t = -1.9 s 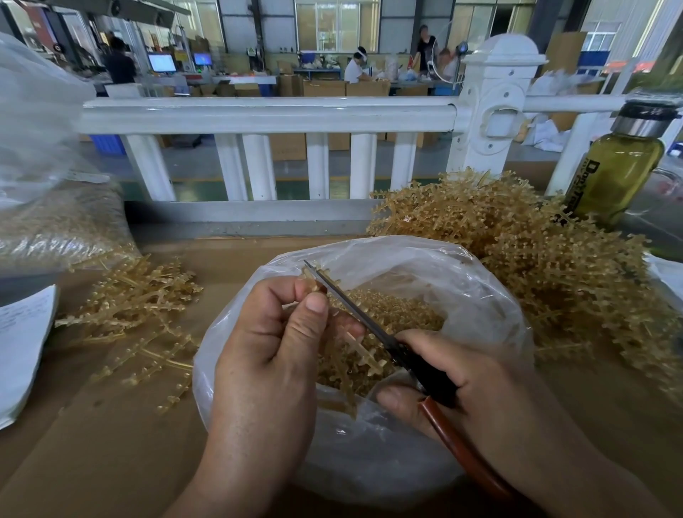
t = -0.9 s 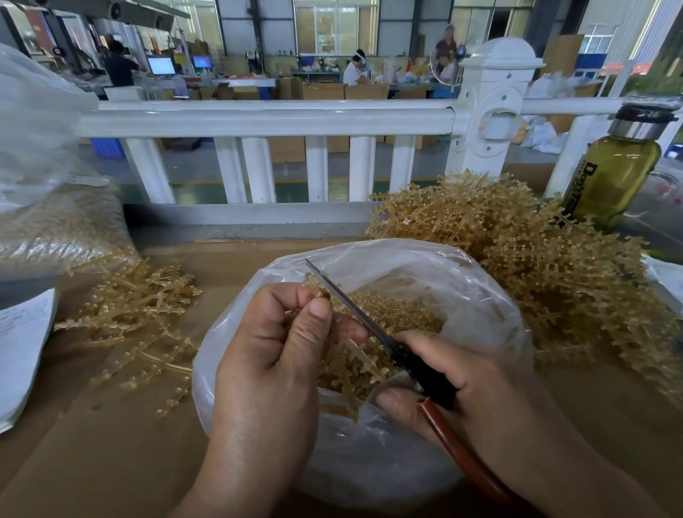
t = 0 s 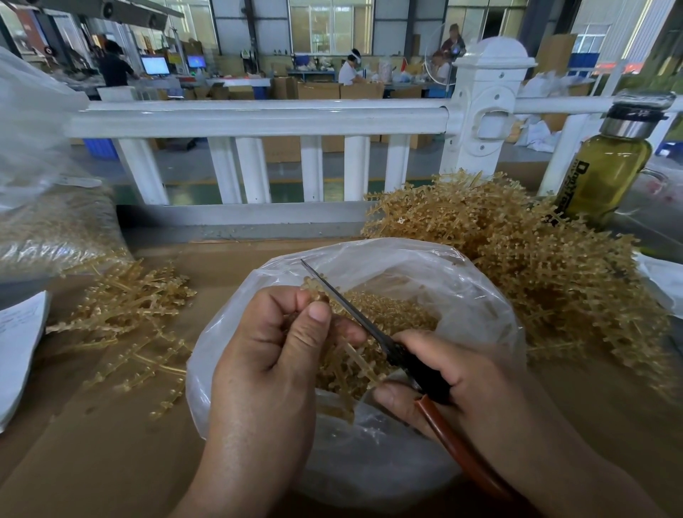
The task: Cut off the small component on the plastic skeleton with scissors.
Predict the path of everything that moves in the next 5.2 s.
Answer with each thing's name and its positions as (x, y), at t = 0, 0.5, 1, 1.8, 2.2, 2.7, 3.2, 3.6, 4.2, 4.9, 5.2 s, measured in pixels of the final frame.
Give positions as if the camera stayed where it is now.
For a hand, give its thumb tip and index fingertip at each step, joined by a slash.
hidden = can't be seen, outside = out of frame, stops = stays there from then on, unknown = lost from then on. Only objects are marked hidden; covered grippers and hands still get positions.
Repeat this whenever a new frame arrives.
red-handled scissors: (408, 362) (406, 363) (426, 345) (440, 336) (441, 332) (474, 319) (489, 309) (506, 312) (477, 314) (472, 313) (449, 327)
amber branched plastic skeleton: (341, 335) (340, 336) (341, 331) (359, 340) (361, 339) (377, 328) (396, 326) (408, 327) (382, 344) (386, 327) (279, 287)
left hand: (324, 301)/(333, 314) (322, 301)/(330, 315) (321, 299)/(333, 316) (327, 305)/(361, 295) (338, 302)/(364, 288) (333, 325)/(353, 281) (352, 334)/(340, 281) (341, 319)/(341, 298) (388, 372)/(381, 363) (434, 401)/(413, 366) (314, 296)/(310, 300)
right hand: (384, 396)/(387, 360) (382, 391)/(391, 366) (392, 370)/(395, 340) (384, 366)/(389, 312) (383, 362)/(395, 322) (420, 330)/(431, 291) (433, 322)/(430, 276) (446, 331)/(457, 272) (422, 331)/(435, 289) (411, 328)/(434, 295) (402, 351)/(407, 300)

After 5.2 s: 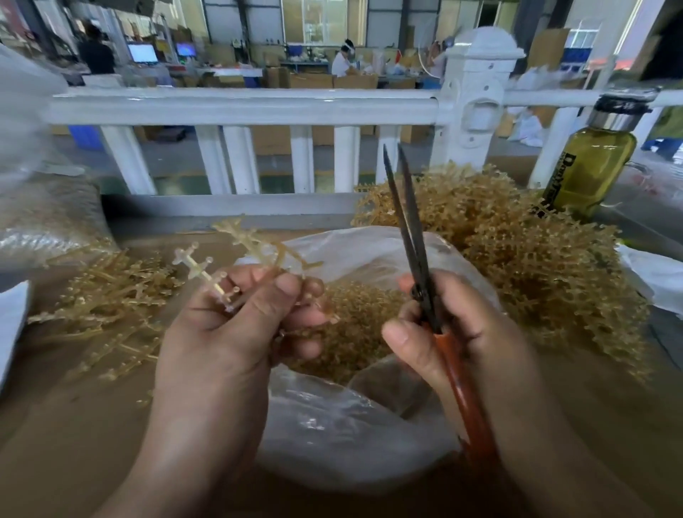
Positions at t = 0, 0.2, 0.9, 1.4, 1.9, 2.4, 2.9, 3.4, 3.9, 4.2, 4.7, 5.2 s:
red-handled scissors: (431, 312) (404, 333) (388, 351) (390, 350) (395, 353) (397, 352) (395, 352) (393, 351) stops
amber branched plastic skeleton: (261, 272) (233, 259) (209, 248) (222, 248) (253, 260) stops
left hand: (297, 282)/(293, 285) (272, 275)/(258, 271) (245, 271)/(234, 267) (273, 277)/(263, 268) (287, 289)/(283, 270) (290, 288)/(287, 278) (292, 288)/(286, 289) (287, 283)/(288, 290) (284, 285)/(286, 289) (292, 285)/(287, 290) (284, 290)/(285, 294) (282, 285)/(284, 293)
right hand: (384, 335)/(391, 286) (368, 373)/(365, 302) (360, 401)/(358, 329) (357, 405)/(357, 335) (362, 399)/(361, 340) (362, 388)/(370, 350) (361, 380)/(372, 348) (359, 375)/(373, 352) (357, 379)/(372, 357) stops

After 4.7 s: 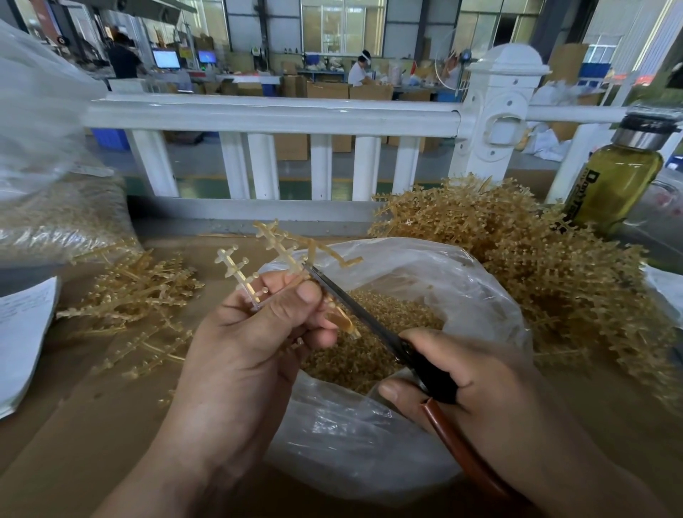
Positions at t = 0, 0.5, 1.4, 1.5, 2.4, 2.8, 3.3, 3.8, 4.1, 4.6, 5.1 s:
amber branched plastic skeleton: (290, 272) (292, 269) (288, 271) (287, 270) (283, 265) (292, 270) (300, 273) (309, 278) (298, 274) (297, 272) (303, 275)
left hand: (318, 297)/(318, 302) (316, 292)/(318, 301) (320, 288)/(313, 294) (313, 290)/(310, 295) (321, 301)/(300, 287) (299, 280)/(293, 278) (313, 294)/(307, 289) (333, 298)/(316, 289) (306, 289)/(301, 289) (322, 284)/(305, 288) (333, 289)/(312, 291)
right hand: (388, 390)/(397, 366) (384, 393)/(398, 363) (390, 391)/(400, 361) (392, 389)/(398, 363) (382, 404)/(386, 354) (388, 403)/(385, 347) (392, 402)/(393, 350) (393, 393)/(399, 353) (388, 395)/(398, 360) (391, 390)/(403, 360) (394, 387)/(402, 368)

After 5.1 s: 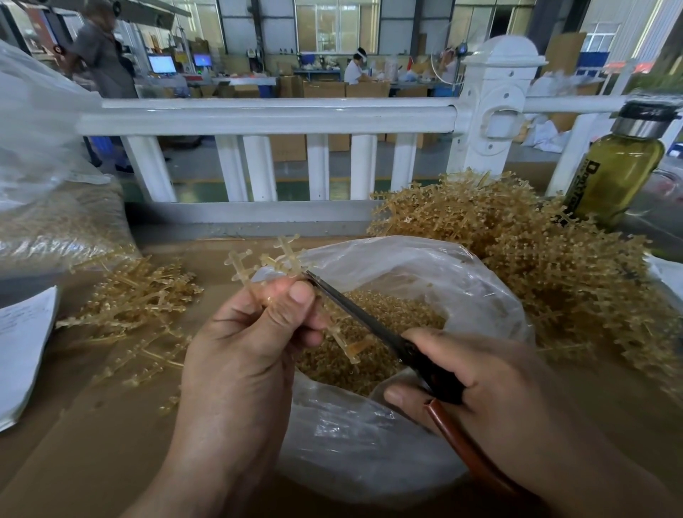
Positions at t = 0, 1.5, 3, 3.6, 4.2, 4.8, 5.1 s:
red-handled scissors: (420, 363) (415, 363) (412, 365) (406, 366) (412, 365) (416, 363) (416, 362)
amber branched plastic skeleton: (296, 280) (299, 285) (311, 296) (302, 288) (309, 291) (336, 304) (335, 303)
left hand: (327, 293)/(306, 296) (312, 295)/(309, 305) (322, 296)/(313, 300) (299, 288)/(303, 301) (311, 292)/(308, 300) (341, 314)/(338, 320) (337, 310)/(339, 316)
right hand: (392, 391)/(401, 370) (390, 389)/(407, 371) (384, 403)/(386, 350) (375, 411)/(378, 346) (384, 413)/(378, 351) (385, 401)/(382, 354) (385, 398)/(384, 346)

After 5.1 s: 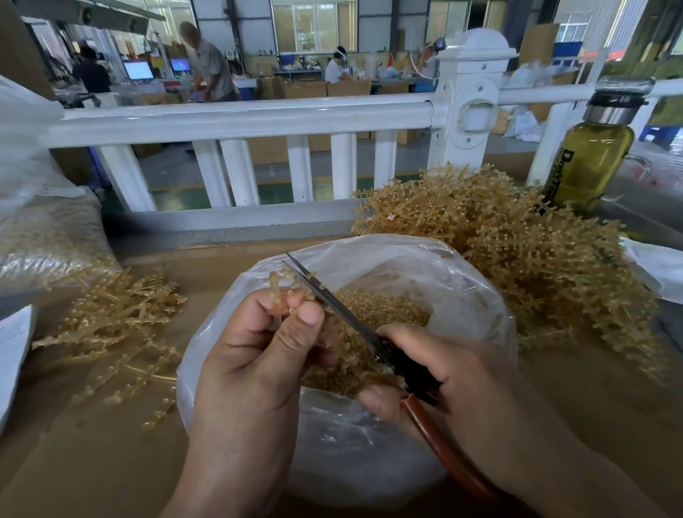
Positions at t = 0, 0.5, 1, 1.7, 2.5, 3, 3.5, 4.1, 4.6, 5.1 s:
red-handled scissors: (397, 361) (396, 361) (393, 363) (395, 363) (397, 361) (397, 362) (425, 335) (472, 307) (404, 360) (387, 375)
amber branched plastic skeleton: (313, 307) (311, 306) (307, 303) (309, 303) (311, 304) (310, 304) (338, 316) (355, 315) (239, 242) (231, 242)
left hand: (315, 314)/(318, 320) (322, 312)/(315, 316) (311, 317)/(314, 318) (314, 316)/(313, 318) (319, 311)/(318, 318) (312, 312)/(315, 315) (331, 310)/(367, 330) (353, 348)/(343, 339) (236, 274)/(231, 288) (226, 274)/(224, 284)
right hand: (367, 400)/(366, 346) (363, 396)/(367, 356) (355, 394)/(363, 356) (361, 389)/(378, 368) (365, 387)/(387, 368) (363, 391)/(378, 365) (370, 357)/(381, 316) (415, 313)/(429, 285) (371, 427)/(360, 338) (357, 447)/(358, 354)

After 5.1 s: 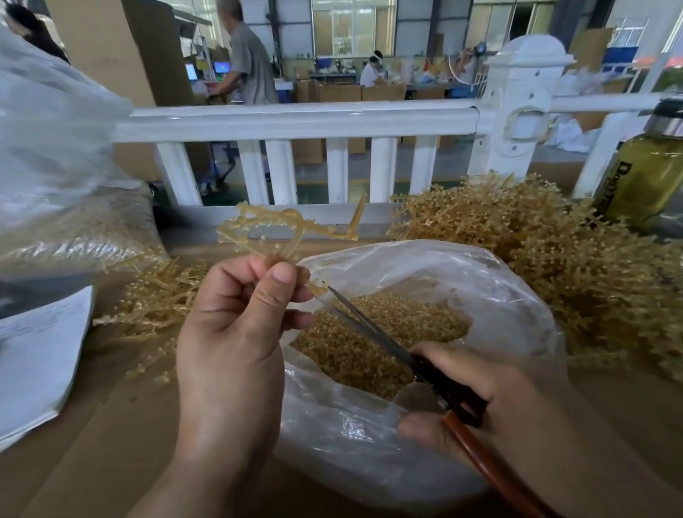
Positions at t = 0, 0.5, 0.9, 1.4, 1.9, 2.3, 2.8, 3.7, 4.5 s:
amber branched plastic skeleton: (288, 237) (293, 232) (296, 230) (300, 227) (300, 224) (290, 231) (293, 233) (317, 243) (319, 241)
left hand: (282, 267)/(280, 276) (283, 268)/(284, 274) (286, 268)/(287, 273) (285, 268)/(282, 272) (283, 266)/(281, 272) (281, 270)/(282, 276) (282, 271)/(284, 279) (309, 285)/(307, 292) (312, 282)/(310, 289)
right hand: (404, 446)/(401, 355) (402, 444)/(395, 366) (405, 437)/(400, 355) (410, 433)/(399, 349) (416, 420)/(406, 354) (415, 420)/(406, 344) (411, 409)/(419, 365) (411, 424)/(406, 349) (416, 418)/(409, 353)

